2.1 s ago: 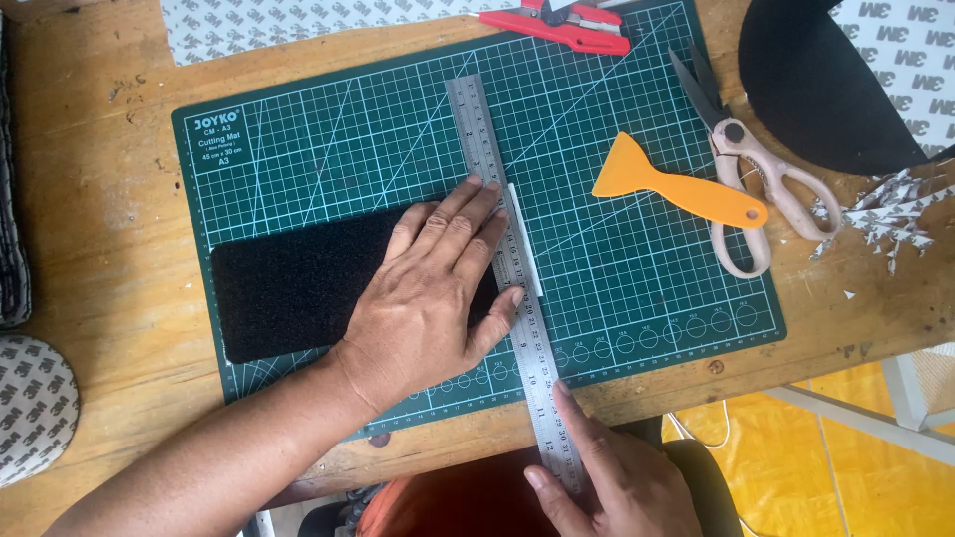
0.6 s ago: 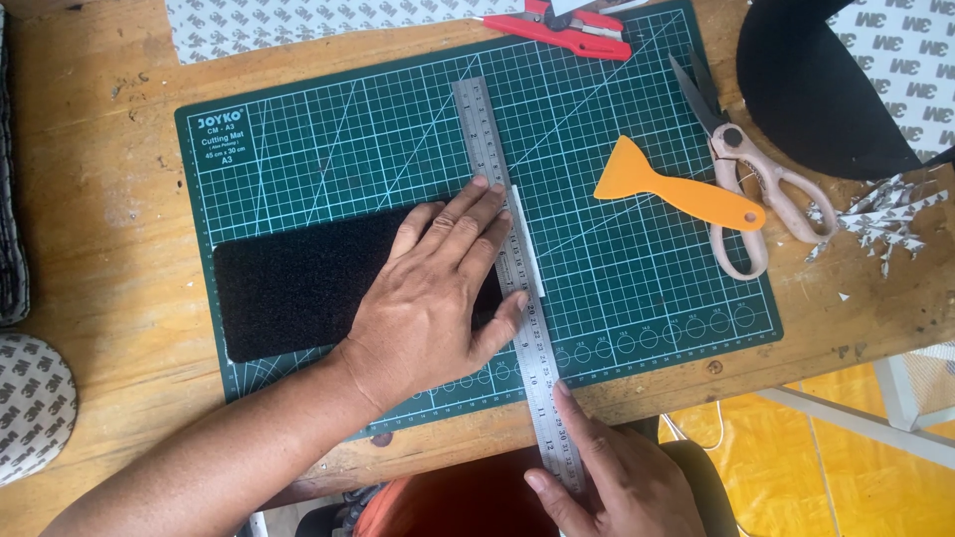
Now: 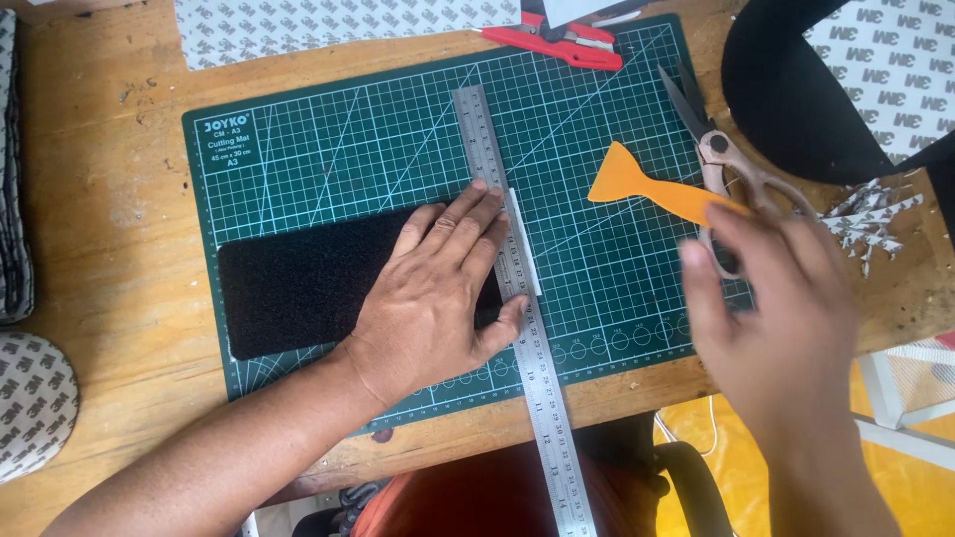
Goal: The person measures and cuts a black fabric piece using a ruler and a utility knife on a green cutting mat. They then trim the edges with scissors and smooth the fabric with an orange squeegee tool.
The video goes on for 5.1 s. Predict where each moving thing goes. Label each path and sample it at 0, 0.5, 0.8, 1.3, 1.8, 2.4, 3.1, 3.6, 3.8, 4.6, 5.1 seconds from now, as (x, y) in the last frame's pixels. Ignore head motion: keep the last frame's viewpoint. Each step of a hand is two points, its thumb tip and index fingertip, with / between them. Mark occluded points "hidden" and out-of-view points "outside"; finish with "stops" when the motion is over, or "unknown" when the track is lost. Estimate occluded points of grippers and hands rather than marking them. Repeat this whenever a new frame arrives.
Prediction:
red utility knife: (552, 43) (552, 43) (547, 66) (566, 92) (566, 242) (539, 250) (529, 249) (530, 253) (532, 263) (556, 361) (573, 329)
right hand: (694, 247)/(710, 218) (577, 80)/(603, 48) (568, 116)/(586, 53) (598, 106)/(595, 122) (567, 293)/(573, 214) (545, 303)/(553, 227) (532, 309)/(543, 230) (528, 316)/(542, 237) (533, 330)/(546, 250) (555, 440)/(569, 356) (569, 397)/(595, 301)

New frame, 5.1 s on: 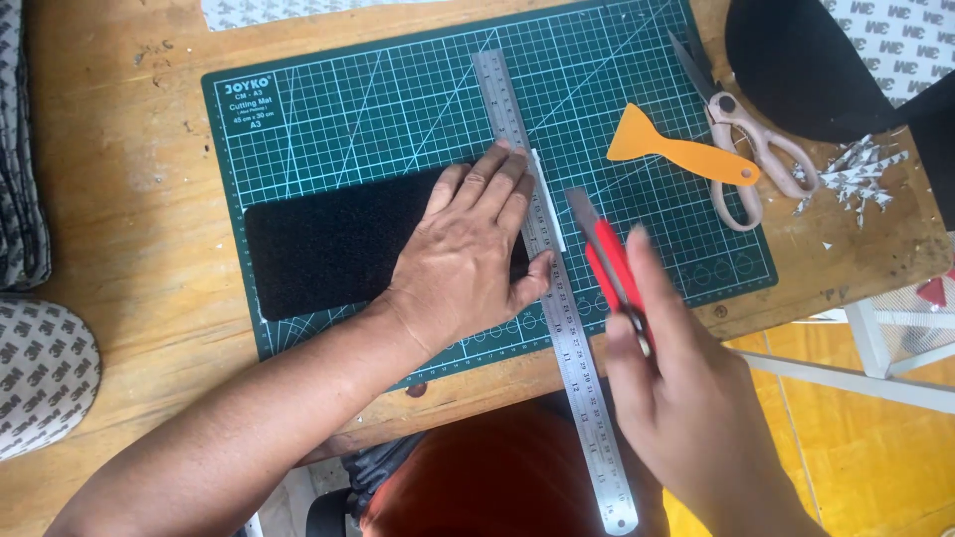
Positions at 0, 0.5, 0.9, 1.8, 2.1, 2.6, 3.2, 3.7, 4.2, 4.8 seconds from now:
red utility knife: (612, 268) (564, 203) (561, 204) (572, 261) (581, 292) (650, 264) (624, 175) (642, 194) stops
left hand: (554, 258)/(531, 171) (551, 256)/(534, 171) (550, 260)/(535, 172) (553, 259)/(533, 174) (554, 259)/(530, 173) (546, 257)/(527, 174) (529, 263)/(512, 175) (530, 260)/(513, 180) (527, 259)/(511, 178) (536, 240)/(498, 186)
right hand: (608, 334)/(632, 241) (564, 247)/(564, 174) (561, 249)/(563, 178) (576, 328)/(574, 253) (585, 369)/(586, 290) (635, 312)/(678, 230) (569, 232)/(584, 221) (562, 238)/(570, 233) (586, 215)/(588, 223) (590, 191)/(578, 203)

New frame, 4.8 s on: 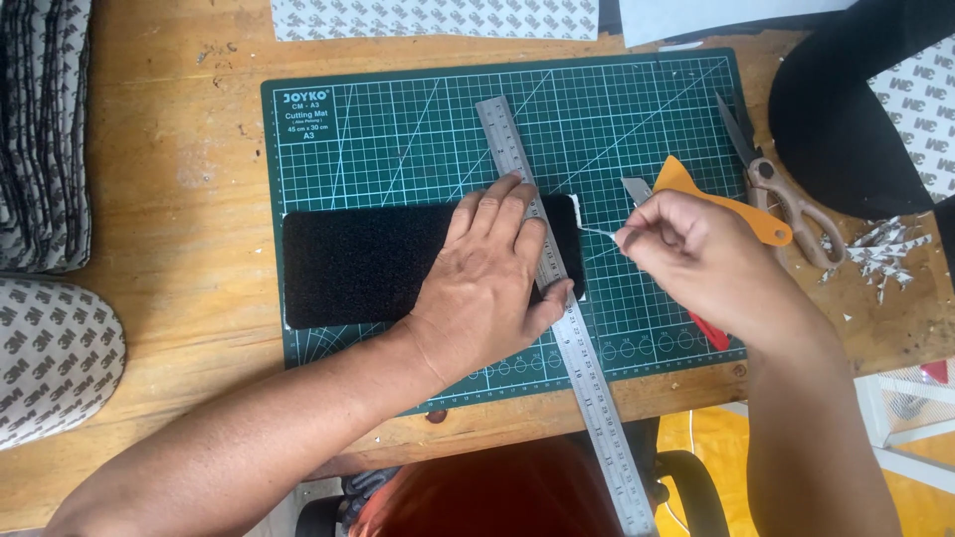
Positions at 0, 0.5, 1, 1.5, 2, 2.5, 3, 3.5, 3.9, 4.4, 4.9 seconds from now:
steel ruler: (573, 337) (575, 338) (579, 347) (575, 346) (570, 336) (568, 331) (567, 329) (567, 328) (570, 328) (573, 330) (606, 319)
black rectangular fabric piece: (424, 261) (423, 261) (421, 263) (416, 263) (415, 263) (414, 262) (414, 260) (414, 260) (413, 258) (413, 262) (396, 266)
thin white backing strip: (594, 231) (589, 251) stops
left hand: (572, 283)/(540, 226) (558, 273)/(540, 206) (563, 225)/(559, 187) (558, 225)/(557, 205) (550, 225)/(554, 207) (551, 225)/(557, 202) (551, 224)/(556, 206) (551, 223)/(560, 205) (546, 221)/(544, 203) (548, 218)/(539, 184) (509, 188)/(494, 173)
right hand: (630, 242)/(616, 252) (709, 244)/(701, 241) (659, 289)/(663, 270) (589, 221)/(585, 206) (581, 206)/(589, 216) (579, 213)/(588, 209) (572, 208)/(588, 211) (579, 205)/(588, 206) (600, 238)/(615, 208) (571, 434)/(616, 361) (650, 441)/(651, 383)

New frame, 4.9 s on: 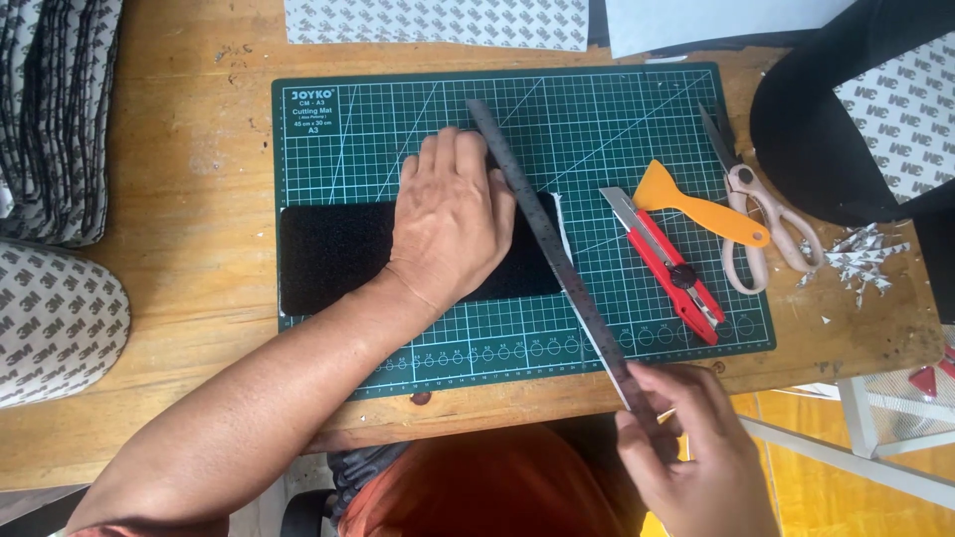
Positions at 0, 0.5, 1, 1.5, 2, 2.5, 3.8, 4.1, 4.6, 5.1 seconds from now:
steel ruler: (582, 303) (633, 306) (630, 298) (585, 251) stops
black rectangular fabric piece: (388, 251) (391, 262) (415, 266) (407, 285) (399, 281) (390, 264) (398, 258) (398, 260) (394, 277) (403, 280)
beige-handled scissors: (749, 191) (749, 191) (749, 191) (749, 191) (764, 213) (825, 302) (634, 307) (630, 228) (621, 203) (592, 176)
thin white backing strip: (564, 236) (562, 275) (563, 266) (556, 285) (546, 279) (532, 230) (535, 226) (547, 237) (542, 234) (543, 226)
left hand: (497, 180)/(483, 166) (544, 203)/(495, 200) (553, 215)/(497, 220) (538, 247)/(515, 251) (527, 250)/(515, 252) (510, 201)/(490, 207) (510, 184)/(484, 196) (515, 198)/(482, 210) (510, 216)/(486, 228) (505, 224)/(508, 226)
right hand: (627, 428)/(628, 370) (637, 395)/(653, 348) (632, 391)/(647, 341) (749, 269)/(781, 225) (759, 291)/(784, 221) (810, 389)/(803, 324) (598, 381)/(599, 301) (557, 296)/(593, 235) (548, 261)/(590, 201) (537, 237)/(569, 190)

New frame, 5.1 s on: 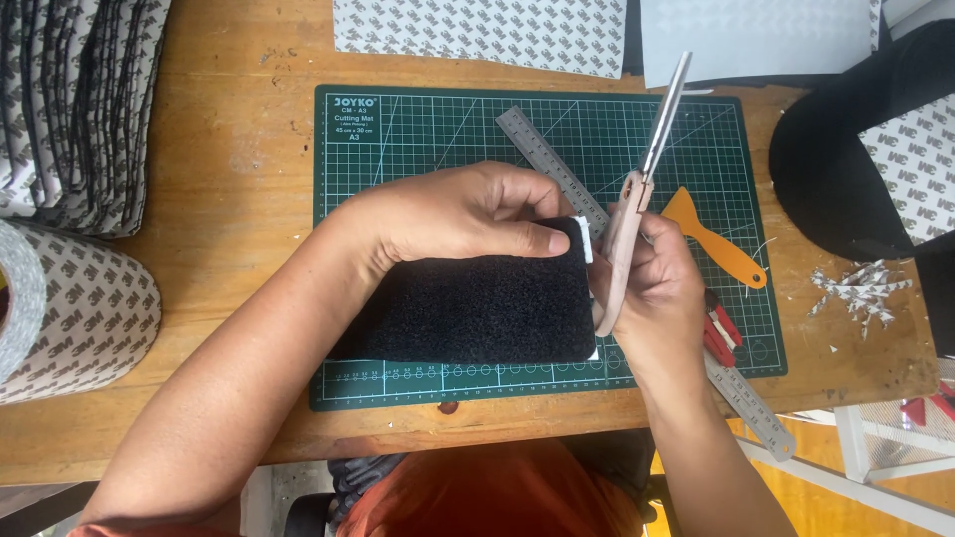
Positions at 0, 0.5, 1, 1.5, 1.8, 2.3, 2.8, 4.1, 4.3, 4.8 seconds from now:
beige-handled scissors: (634, 201) (637, 207) (634, 396) (603, 343) (600, 324) (599, 312) stops
thin white backing strip: (586, 246) (577, 237) (571, 228) (575, 240) (579, 245) (579, 247) (576, 245) hidden hidden hidden
left hand: (554, 243)/(553, 245) (544, 237)/(541, 240) (551, 232)/(506, 225) (553, 243)/(523, 248) (556, 250)/(528, 255) (560, 254)/(533, 258) (560, 256)/(535, 263) (559, 263)/(541, 271) stops
right hand: (578, 256)/(610, 213) (595, 255)/(606, 226) (642, 475)/(605, 407) (604, 421)/(574, 383) (604, 409)/(584, 341) (599, 398)/(583, 314) (592, 384)/(566, 325) (583, 383)/(575, 337) (577, 383)/(578, 346) (587, 380)/(581, 351)

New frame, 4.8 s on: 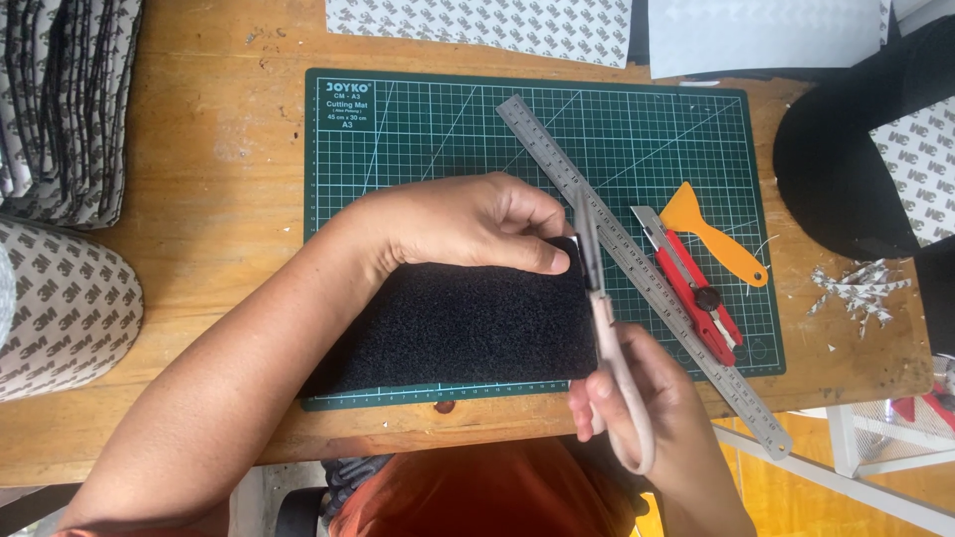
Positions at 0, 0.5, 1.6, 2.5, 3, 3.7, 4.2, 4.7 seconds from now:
beige-handled scissors: (601, 313) (653, 295) (683, 278) (718, 210) stops
thin white backing strip: hidden (616, 249) (585, 189) (625, 212) (705, 268) hidden hidden hidden
left hand: (565, 267)/(543, 273) (563, 236)/(540, 244) (573, 207)/(577, 204) (619, 226)/(615, 224) (641, 281)/(636, 260) (624, 241)/(617, 235) (494, 191)/(489, 189) (490, 281)/(462, 217)
right hand: (590, 383)/(583, 351) (650, 360)/(613, 313) (727, 346)/(624, 285) (677, 261)/(689, 213) (728, 275)/(723, 267) (874, 303)/(864, 288) (863, 299)/(871, 290) (712, 343)/(734, 313)

